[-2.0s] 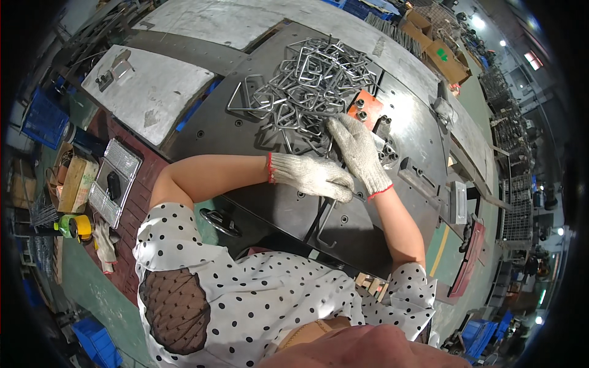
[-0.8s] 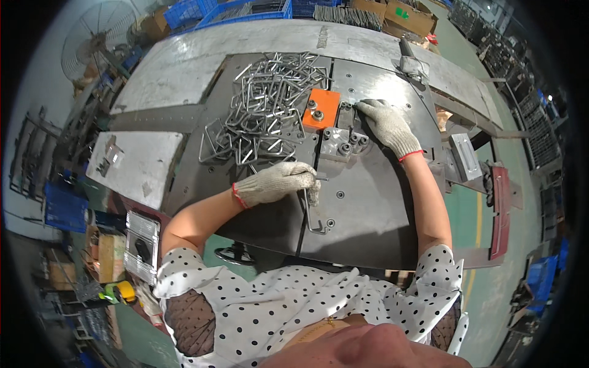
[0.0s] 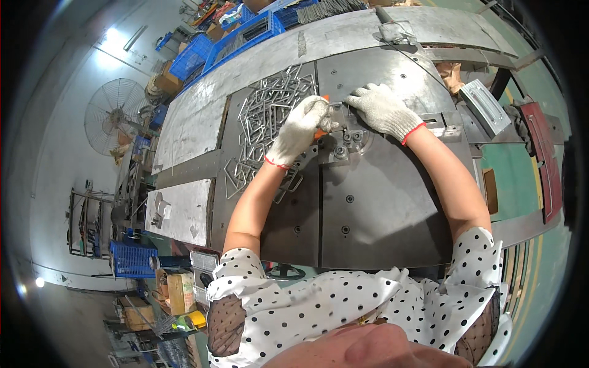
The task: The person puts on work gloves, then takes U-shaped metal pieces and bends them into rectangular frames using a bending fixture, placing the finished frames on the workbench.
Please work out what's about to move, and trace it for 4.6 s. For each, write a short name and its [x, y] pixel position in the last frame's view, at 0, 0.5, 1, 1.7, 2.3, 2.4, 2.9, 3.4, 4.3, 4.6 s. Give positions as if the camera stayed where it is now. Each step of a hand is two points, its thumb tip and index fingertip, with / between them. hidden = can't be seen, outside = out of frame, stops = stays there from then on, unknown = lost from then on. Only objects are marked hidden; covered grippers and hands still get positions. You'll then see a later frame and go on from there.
left hand: [321, 104]/[327, 108] [323, 106]/[325, 114] [323, 106]/[324, 118] [318, 107]/[323, 119] [323, 123]/[326, 118] [323, 122]/[325, 118] [321, 106]/[325, 119] [322, 107]/[325, 118] [240, 90]/[244, 81] [258, 100]/[259, 95]

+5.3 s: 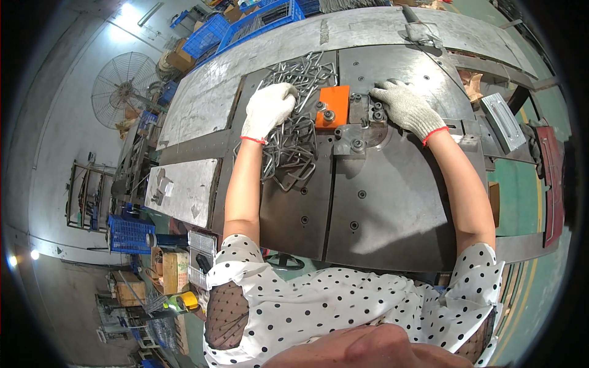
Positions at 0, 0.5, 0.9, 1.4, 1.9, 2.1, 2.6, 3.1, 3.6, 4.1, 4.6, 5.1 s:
bent steel rod frame: [360, 109] [360, 109] [360, 109] [360, 109] [360, 109] [360, 109] [359, 104] [369, 175] [375, 208] stops
bent steel rod frame: hidden hidden [249, 112] [269, 117] [263, 77] [258, 73] [272, 72] [302, 104] [350, 84] [350, 91] [314, 82] [328, 101]
left hand: [290, 98]/[294, 95] [283, 115]/[282, 117] [244, 102]/[250, 102] [264, 109]/[267, 107] [251, 83]/[255, 66] [245, 82]/[250, 66] [257, 75]/[259, 55] [295, 80]/[299, 68] [335, 88]/[338, 76] [337, 87]/[339, 73] [311, 71]/[314, 58] [323, 75]/[335, 71]

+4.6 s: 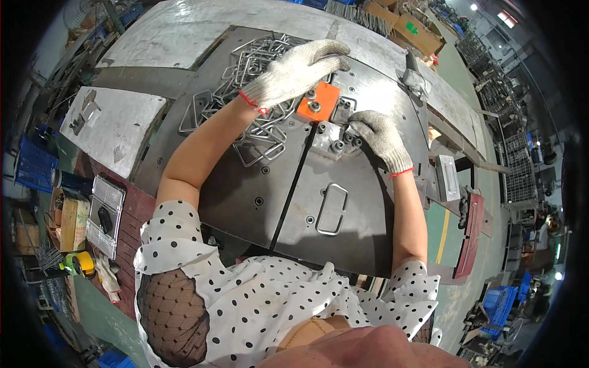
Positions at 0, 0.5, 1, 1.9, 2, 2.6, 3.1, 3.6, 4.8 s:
bent steel rod frame: [331, 74] [334, 97] [343, 116] [335, 110] [324, 100] [328, 102] [332, 111] [335, 113] [340, 116]
left hand: [340, 63]/[344, 54] [350, 75]/[357, 76] [369, 100]/[372, 105] [362, 93]/[361, 101] [353, 71]/[354, 82] [353, 80]/[354, 88] [357, 100]/[359, 107] [360, 101]/[361, 108] [362, 102]/[363, 107]
right hand: [356, 124]/[355, 120] [367, 121]/[358, 104] [362, 121]/[357, 108] [358, 116]/[350, 104] [360, 116]/[352, 104] [354, 108]/[342, 94] [359, 116]/[349, 105] stops

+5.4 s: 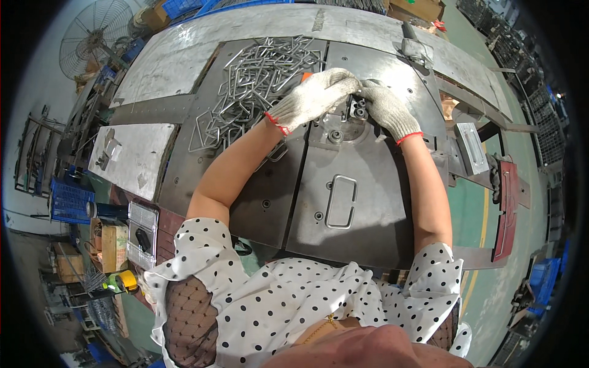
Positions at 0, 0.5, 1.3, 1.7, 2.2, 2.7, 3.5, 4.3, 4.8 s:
bent steel rod frame: [343, 103] [343, 102] [340, 102] [340, 102] [340, 102] [345, 96] [333, 100] [305, 193] [305, 193]
bent steel rod frame: hidden hidden hidden [242, 137] [248, 69] [283, 112] [292, 119] [291, 108] [373, 128]
left hand: [355, 86]/[357, 91] [355, 85]/[356, 88] [233, 94]/[238, 87] [233, 144]/[235, 138] [222, 78]/[222, 66] [257, 112]/[258, 96] [269, 112]/[274, 99] [267, 108]/[271, 92] [341, 99]/[354, 90]
right hand: [367, 101]/[351, 88] [369, 104]/[353, 88] [368, 97]/[354, 85] [366, 99]/[353, 87] [365, 99]/[353, 86] [341, 75]/[349, 75] [329, 73]/[347, 77] [318, 136]/[320, 121] [356, 102]/[340, 93]

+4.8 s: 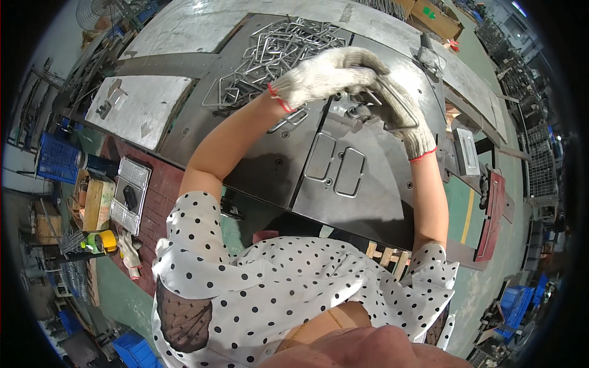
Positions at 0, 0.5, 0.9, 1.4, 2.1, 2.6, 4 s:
bent steel rod frame: [349, 172] [349, 172] [346, 190] [350, 173] [330, 160] stops
bent steel rod frame: [320, 156] [320, 156] [311, 155] [306, 150] stops
bent steel rod frame: [394, 107] [377, 71] [349, 24] [367, 42] [381, 82] [391, 105] [335, 62]
left hand: [371, 77]/[382, 73] [361, 46]/[368, 39] outside [335, 11]/[342, 0] [369, 57]/[377, 49] [376, 62]/[381, 56] [352, 33]/[356, 31]
right hand: [378, 86]/[363, 77] [394, 75]/[393, 65] [319, 175]/[313, 145] [358, 162]/[360, 144] [392, 97]/[390, 89] [382, 89]/[382, 63] [352, 71]/[349, 63]

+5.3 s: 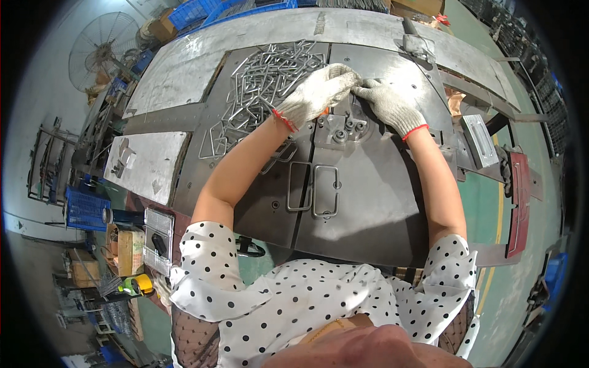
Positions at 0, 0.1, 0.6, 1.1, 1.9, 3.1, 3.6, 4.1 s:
left hand: [352, 81]/[357, 84] [355, 84]/[359, 87] [348, 80]/[352, 84] [348, 81]/[351, 84] [348, 81]/[351, 85] [260, 80]/[266, 74] [265, 129]/[258, 113] [240, 118]/[235, 111]

